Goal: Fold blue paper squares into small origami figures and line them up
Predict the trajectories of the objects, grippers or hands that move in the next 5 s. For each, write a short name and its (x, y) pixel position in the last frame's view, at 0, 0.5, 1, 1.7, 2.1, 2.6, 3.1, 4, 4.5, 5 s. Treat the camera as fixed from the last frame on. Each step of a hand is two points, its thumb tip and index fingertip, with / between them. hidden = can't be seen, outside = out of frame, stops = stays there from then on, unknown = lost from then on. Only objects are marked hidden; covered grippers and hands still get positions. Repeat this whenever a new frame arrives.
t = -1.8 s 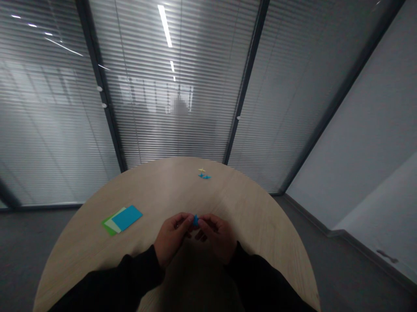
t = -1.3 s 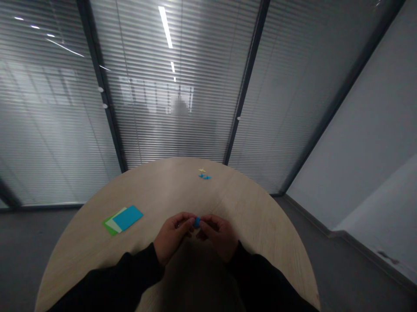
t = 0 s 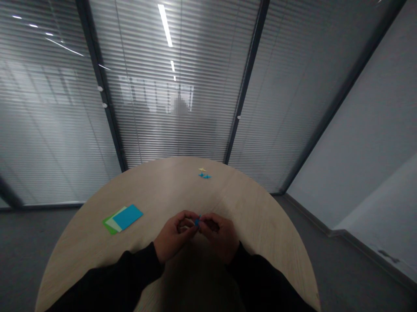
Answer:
small blue origami figure: (197, 223) (197, 224) (196, 222) (197, 218) (195, 220) (191, 229) (196, 218) (196, 223) (196, 221) (207, 194)
left hand: (199, 227)/(198, 219) (196, 222)/(195, 222) (196, 222)/(195, 218) (191, 222)/(193, 222) (189, 216)/(195, 214) (187, 220)/(194, 223) (191, 215)/(196, 212) (195, 219)/(195, 221) (195, 218)/(195, 220) (190, 215)/(193, 212)
right hand: (199, 223)/(198, 224) (197, 227)/(197, 222) (201, 223)/(198, 225) (205, 219)/(202, 222) (203, 220)/(202, 224) (200, 225)/(197, 228) (204, 218)/(203, 219) (201, 220)/(202, 222) (198, 223)/(197, 219) (210, 197)/(209, 195)

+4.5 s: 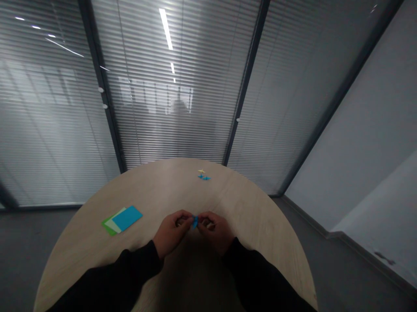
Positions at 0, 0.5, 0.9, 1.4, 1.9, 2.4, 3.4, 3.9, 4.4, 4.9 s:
small blue origami figure: (195, 222) (206, 195) (209, 181) stops
blue paper square: (128, 218) (128, 218) (128, 218) (128, 218) (128, 218) (128, 218) (128, 218) (128, 218) (142, 217) (159, 219)
left hand: (194, 219)/(195, 221) (189, 216)/(193, 213) (192, 225)/(198, 224) (193, 231)/(199, 228) (191, 231)/(198, 228) (186, 226)/(195, 222) (193, 242)/(197, 224) (154, 215)/(160, 210) (139, 215)/(140, 212) (142, 206)/(144, 209)
right hand: (198, 224)/(197, 220) (209, 199)/(208, 196) (212, 185)/(211, 183) (211, 185)/(212, 184) (211, 184)/(211, 184) (205, 203)/(203, 199) (195, 247)/(195, 223) (197, 250)/(196, 227) stops

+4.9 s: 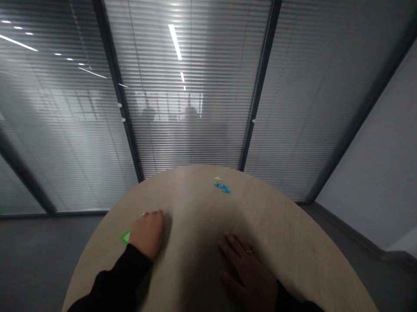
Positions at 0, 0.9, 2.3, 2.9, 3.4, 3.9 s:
blue paper square: (176, 234) (221, 241) (221, 248) (227, 262) (224, 256) (224, 259)
left hand: (159, 219)/(161, 221) (210, 248)/(210, 238) (214, 245)/(216, 242) (219, 254)/(220, 252) (221, 248)/(220, 245) (220, 249)/(218, 242)
right hand: (220, 271)/(218, 244) (228, 256)/(221, 250) (226, 241)/(230, 257) (223, 251)/(222, 253) (224, 247)/(223, 251) (222, 246)/(222, 250)

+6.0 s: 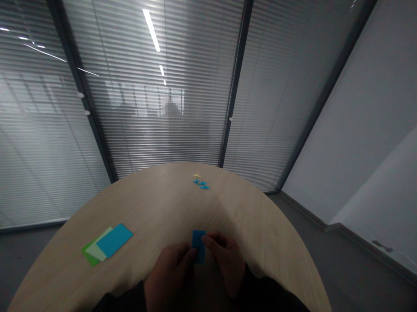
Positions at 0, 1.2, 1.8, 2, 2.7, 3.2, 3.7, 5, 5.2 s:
blue paper square: (199, 246) (207, 249) (201, 243) (203, 245) (199, 249) (192, 240) (194, 236) (194, 242) (194, 237)
left hand: (196, 248)/(196, 263) (190, 253)/(194, 263) (190, 247)/(192, 249) (195, 264)/(195, 238) (193, 260)/(203, 244) (190, 236)/(192, 249) (183, 237)/(184, 220) (195, 248)/(189, 249) (197, 248)/(194, 250)
right hand: (202, 236)/(203, 245) (199, 245)/(203, 252) (199, 243)/(201, 252) (198, 244)/(202, 248) (192, 256)/(199, 260) (204, 242)/(201, 237) (202, 244)/(200, 243) (199, 247)/(206, 246) (200, 248)/(206, 244)

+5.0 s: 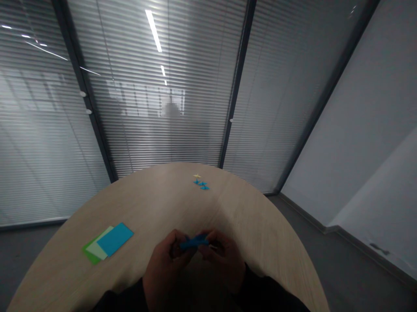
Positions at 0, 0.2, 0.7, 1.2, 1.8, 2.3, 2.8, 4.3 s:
blue paper square: (194, 242) (194, 237) (194, 240) (194, 243) (195, 242) (195, 243) (195, 243) (195, 257)
left hand: (195, 248)/(189, 249) (197, 248)/(194, 250) (195, 248)/(190, 231) (198, 251)/(195, 241) (196, 246)/(195, 240) (194, 248)/(195, 238) (193, 244)/(194, 239) (199, 265)/(200, 271)
right hand: (199, 248)/(206, 246) (200, 248)/(206, 244) (200, 242)/(207, 245) (202, 241)/(207, 243) (200, 246)/(203, 231) (199, 242)/(203, 249) (200, 238)/(204, 250) (196, 255)/(203, 260)

